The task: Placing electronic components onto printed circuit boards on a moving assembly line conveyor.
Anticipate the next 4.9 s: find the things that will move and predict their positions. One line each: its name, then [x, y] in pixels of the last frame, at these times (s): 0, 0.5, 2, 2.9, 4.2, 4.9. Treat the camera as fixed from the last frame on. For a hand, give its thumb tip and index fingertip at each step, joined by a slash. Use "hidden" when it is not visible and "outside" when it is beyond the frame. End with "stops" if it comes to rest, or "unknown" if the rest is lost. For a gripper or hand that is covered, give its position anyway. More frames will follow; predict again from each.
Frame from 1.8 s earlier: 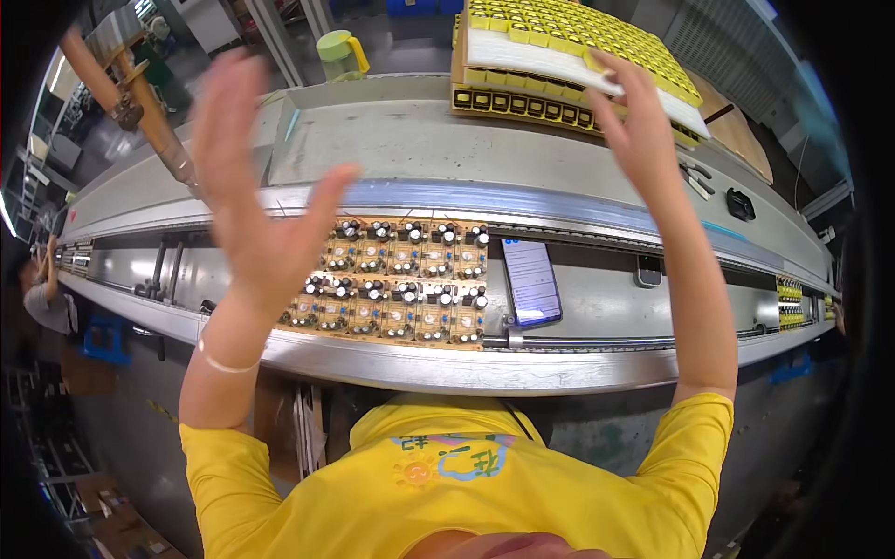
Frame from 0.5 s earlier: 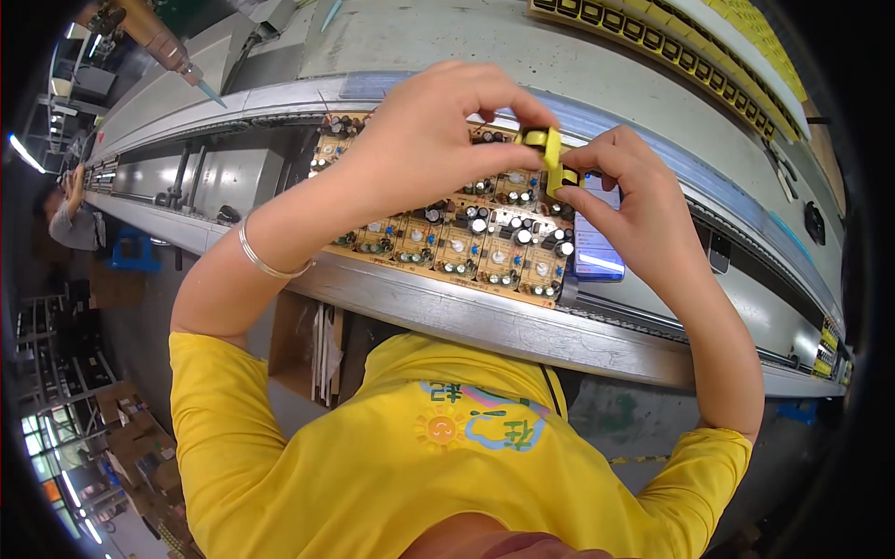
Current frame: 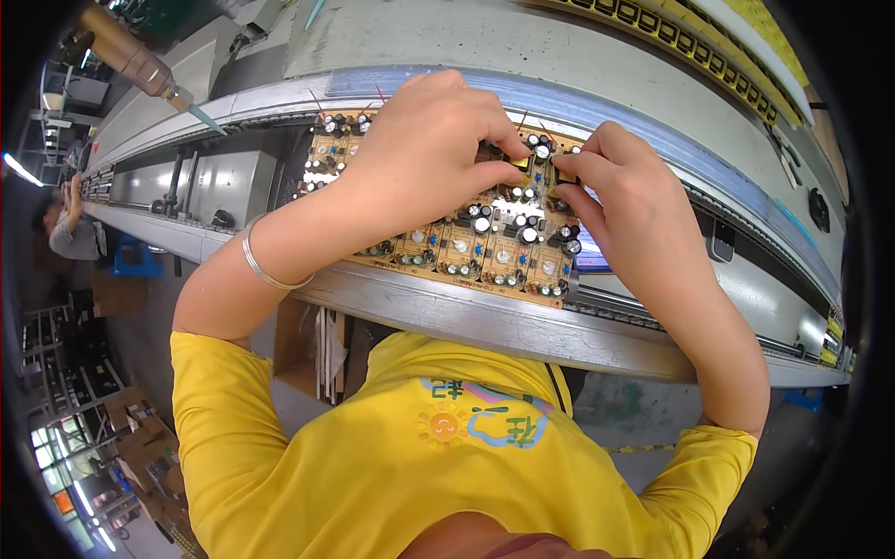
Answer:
yellow transformer: [517, 166] [532, 171] stops
yellow transformer: hidden hidden hidden [770, 42] [528, 260] [542, 261]
left hand: [507, 173]/[507, 150] [523, 179]/[522, 159] [519, 181]/[527, 176] outside [496, 259]/[500, 249] [511, 255]/[511, 246]
right hand: [572, 192]/[574, 173] [582, 196]/[579, 172] [615, 174]/[603, 141] unknown

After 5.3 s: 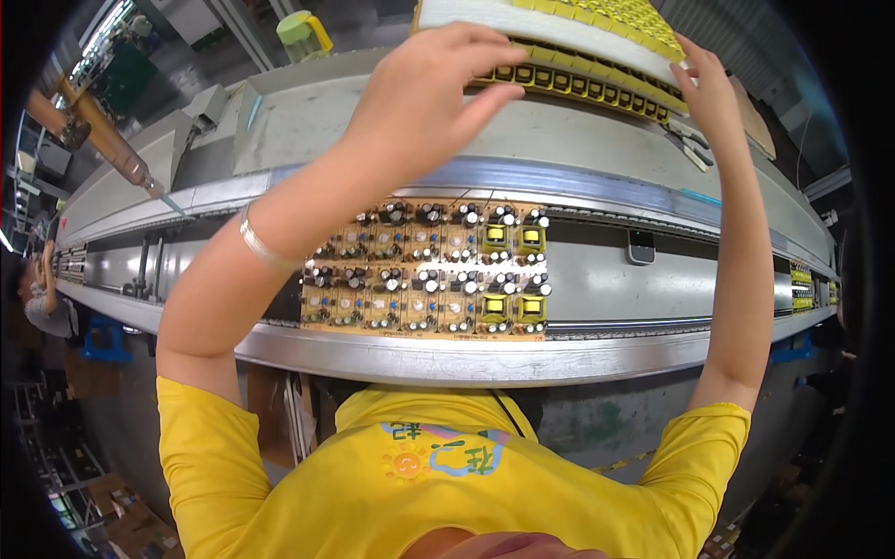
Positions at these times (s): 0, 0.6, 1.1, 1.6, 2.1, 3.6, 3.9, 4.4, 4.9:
yellow transformer: hidden [647, 32] [461, 227] [464, 230] [471, 231] [487, 233] stops
yellow transformer: hidden hidden [445, 152] [432, 224] [433, 232] [441, 232] [453, 233] stops
yellow transformer: hidden hidden hidden hidden hidden hidden hidden [623, 52] [494, 294]
left hand: [515, 96]/[518, 74] outside [464, 154]/[466, 110] [436, 232]/[445, 205] [438, 237]/[433, 219] [436, 236]/[437, 232] [496, 82]/[510, 64] outside [469, 251]/[485, 206]
right hand: [672, 61]/[672, 42] [652, 45]/[659, 37] [481, 235]/[478, 206] [481, 239]/[476, 223] [489, 241]/[485, 225] [546, 175]/[541, 155] [664, 53]/[664, 35] [627, 55]/[631, 37] [516, 303]/[510, 274]

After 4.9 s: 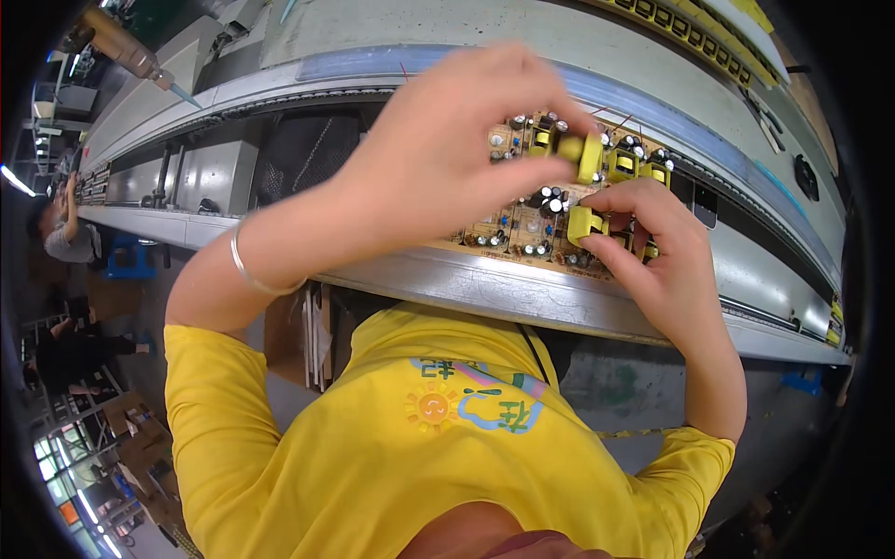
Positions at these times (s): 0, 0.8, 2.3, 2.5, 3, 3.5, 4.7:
yellow transformer: [586, 225] [583, 237] [621, 238] stops
yellow transformer: [580, 152] [549, 229] [584, 231] stops
yellow transformer: hidden hidden hidden outside [558, 135] [556, 142] [591, 149]
yellow transformer: hidden hidden hidden hidden [581, 7] [520, 130] hidden
left hand: [566, 166]/[595, 116] [540, 238]/[544, 222] outside outside [569, 28]/outside [512, 142]/[511, 117] [544, 143]/[537, 135]
right hand: [596, 243]/[597, 207] [600, 256]/[597, 233] unknown

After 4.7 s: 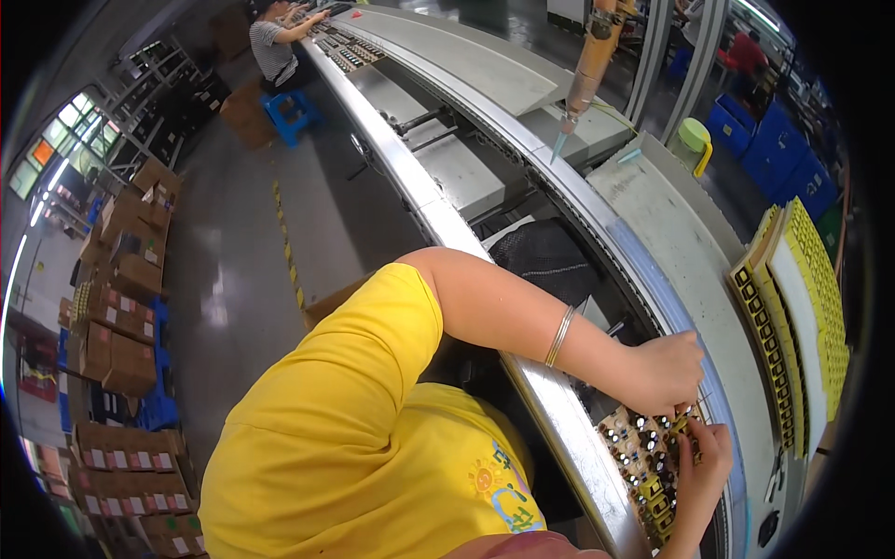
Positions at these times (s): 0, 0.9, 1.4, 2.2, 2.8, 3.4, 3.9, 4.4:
yellow transformer: [685, 444] [689, 452] [691, 456] hidden hidden [692, 424] stops
yellow transformer: hidden hidden hidden hidden hidden hidden [833, 381] [812, 385]
left hand: [668, 418]/[668, 410] [673, 430]/[671, 421] [674, 432]/[672, 423] [672, 404]/[666, 402] [663, 392]/[658, 389] [647, 391]/[662, 392] [798, 257]/[813, 236] [779, 221]/[776, 214]

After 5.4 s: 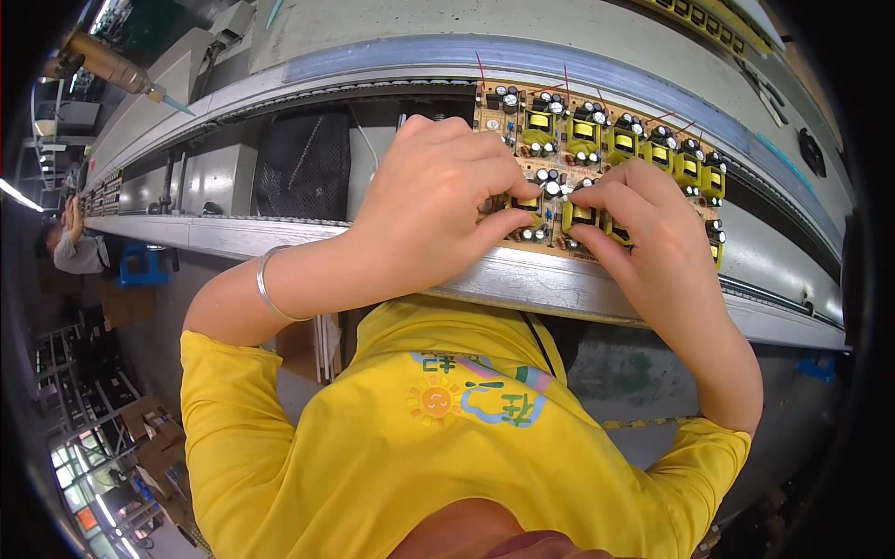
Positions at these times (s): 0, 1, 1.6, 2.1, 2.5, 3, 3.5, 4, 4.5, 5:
yellow transformer: [578, 214] [586, 215] [597, 220] [606, 226] stops
yellow transformer: [526, 204] [548, 211] [563, 218] [574, 216] [574, 216] [574, 216] hidden hidden hidden hidden
yellow transformer: hidden hidden hidden hidden hidden [604, 1] [563, 125] [563, 135] [569, 138] [584, 150]
yellow transformer: hidden hidden hidden hidden hidden hidden [507, 31] [514, 47] [524, 64] [549, 94]
left hand: [517, 219]/[520, 198] [534, 226]/[543, 209] [550, 227]/[557, 212] [561, 184]/[573, 180] outside outside [520, 44]/[517, 12] [521, 74]/[521, 34] [526, 90]/[530, 52] [561, 122]/[559, 91]
right hand: [590, 230]/[590, 198] [602, 235]/[600, 216] [613, 239]/[606, 212] [659, 164]/[656, 145] unknown

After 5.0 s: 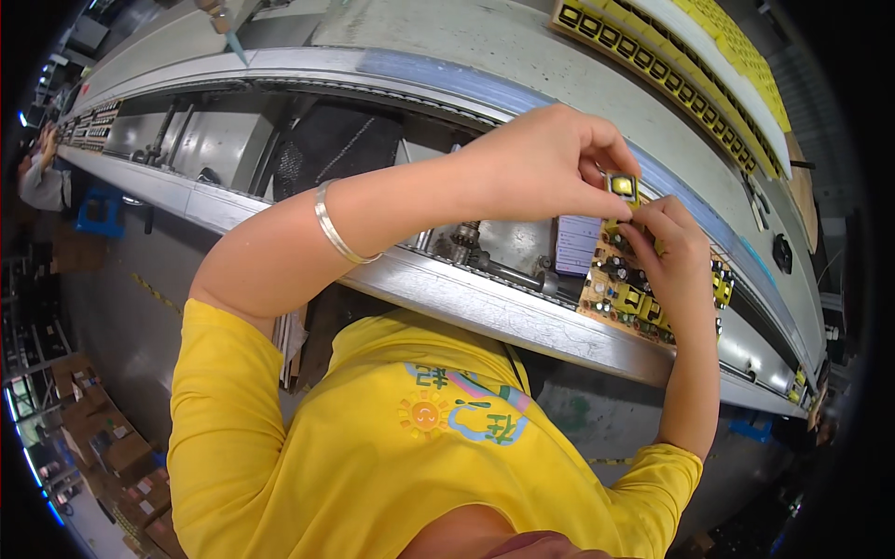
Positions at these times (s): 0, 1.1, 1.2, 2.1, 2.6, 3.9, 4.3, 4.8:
yellow transformer: [622, 186] [619, 291] [617, 295] [631, 299] [655, 315] hidden hidden [739, 378]
left hand: [630, 215]/[626, 184] [648, 244]/[624, 231] [655, 251]/[623, 231] [650, 254]/[625, 229] [647, 230]/[619, 202] [613, 197]/[646, 157] [599, 231]/[638, 203] [586, 234]/[629, 212]
right hand: [629, 228]/[628, 210] [628, 301]/[636, 275] [627, 301]/[634, 277] [633, 308]/[637, 289] [644, 300]/[661, 295] [568, 173]/[579, 173] [574, 205]/[570, 205] [534, 210]/[537, 222]

